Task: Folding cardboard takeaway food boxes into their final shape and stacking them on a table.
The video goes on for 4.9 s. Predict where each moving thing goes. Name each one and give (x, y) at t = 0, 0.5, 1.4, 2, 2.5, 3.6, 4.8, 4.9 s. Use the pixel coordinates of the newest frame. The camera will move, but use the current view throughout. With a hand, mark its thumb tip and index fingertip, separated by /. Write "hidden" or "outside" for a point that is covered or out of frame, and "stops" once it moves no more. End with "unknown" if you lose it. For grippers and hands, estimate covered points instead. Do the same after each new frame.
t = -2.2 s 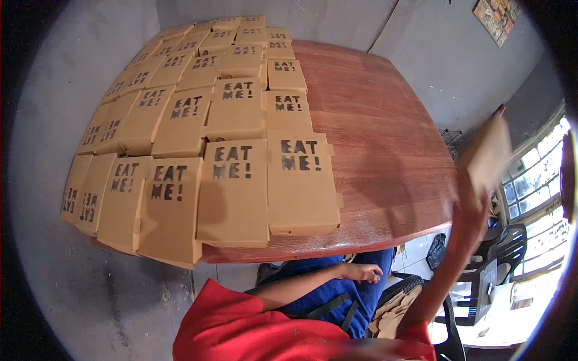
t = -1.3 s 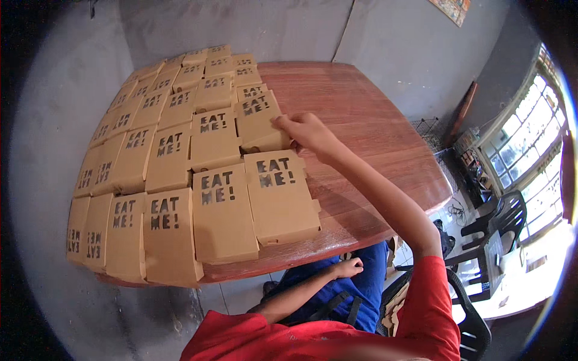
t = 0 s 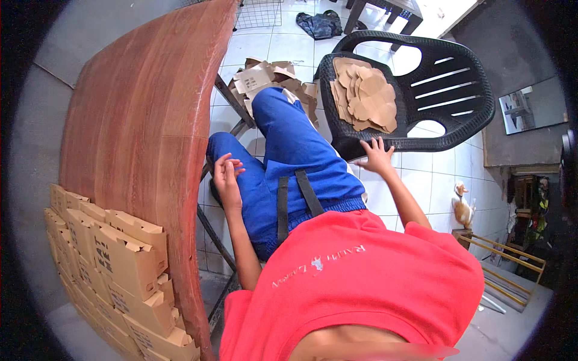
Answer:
black plastic armchair: (405, 95) (409, 83) stops
round die-cut cardboard box blank: (376, 99) (376, 99) (376, 99) (376, 99) (376, 99) (384, 87) (392, 88) (386, 86)
left hand: (229, 161)/(231, 154) (248, 238)/(242, 236) (214, 229)/(211, 231) (233, 252)/(231, 254) (259, 234)/(255, 232) (259, 243)/(253, 241) (270, 117)/(269, 114) (267, 117)/(266, 115)
right hand: (360, 166)/(364, 142) (386, 139)/(385, 127) (262, 134)/(263, 135) (219, 132)/(219, 133) (339, 79)/(339, 79) (360, 67)/(362, 66) (376, 66)/(368, 55) (373, 62)/(370, 50)

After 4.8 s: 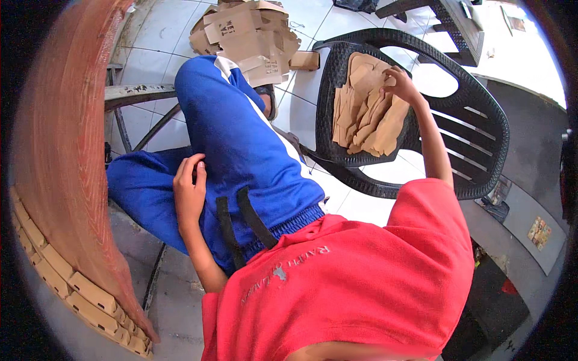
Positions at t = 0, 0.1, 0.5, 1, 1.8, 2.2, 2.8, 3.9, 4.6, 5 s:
round die-cut cardboard box blank: (387, 117) (382, 112) (382, 111) (449, 99) outside outside (303, 71) (300, 108) (294, 132) (292, 119)
left hand: (201, 164)/(202, 156) (197, 164)/(198, 157) (204, 162)/(204, 153) (208, 160)/(209, 151) outside (296, 22)/outside (233, 42)/(283, 3) (263, 90)/(319, 50) (265, 200)/(257, 4) (251, 98)/(247, 14)
right hand: (383, 90)/(383, 71) (384, 85)/(390, 68) (383, 99)/(396, 99) (481, 113)/(481, 111) (529, 88)/(521, 63) (447, 58)/(466, 40) (279, 128)/(281, 17) (271, 139)/(328, 44) (293, 134)/(324, 45) (315, 121)/(319, 102)

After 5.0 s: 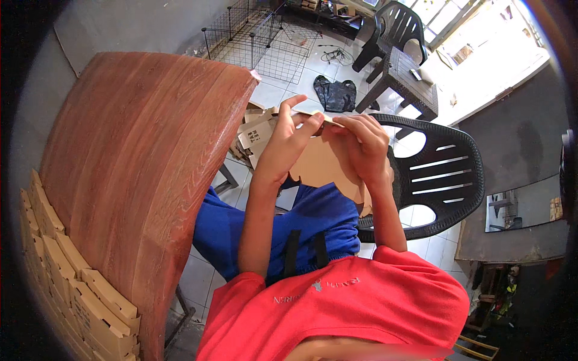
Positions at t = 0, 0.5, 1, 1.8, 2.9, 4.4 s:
round die-cut cardboard box blank: (325, 152) (316, 95) (315, 98) (315, 101) (317, 138) (336, 128)
left hand: (321, 117)/(308, 99) (319, 117)/(278, 76) (323, 130)/(319, 114) (296, 104)/(300, 94) (297, 110)/(304, 101) (340, 133)/(332, 106)
right hand: (339, 130)/(339, 120) (340, 130)/(337, 121) (338, 110)/(344, 106) (336, 149)/(333, 137) (319, 151)/(322, 110) (338, 146)/(342, 112)

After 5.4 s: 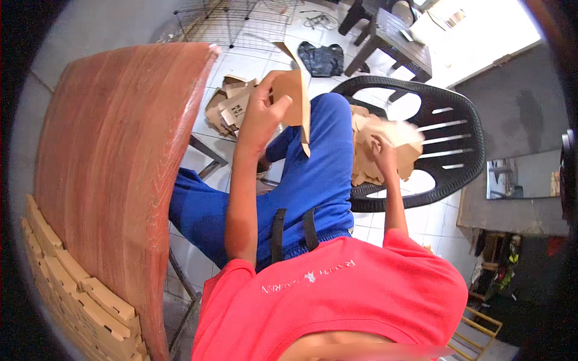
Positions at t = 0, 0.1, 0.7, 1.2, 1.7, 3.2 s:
round die-cut cardboard box blank: (293, 97) (287, 94) (282, 56) (336, 62) (293, 61) (322, 40)
round die-cut cardboard box blank: (393, 146) (382, 150) (369, 151) stops
left hand: (283, 99)/(286, 76) (273, 99)/(277, 76) (244, 110)/(243, 80) (279, 83)/(252, 62) (252, 76)/(263, 70) (213, 76)/(230, 100)
right hand: (374, 138)/(374, 129) (356, 133)/(357, 120) (374, 90)/(335, 79) (323, 90)/(318, 77) (363, 81)/(358, 67) (364, 37)/(371, 32)

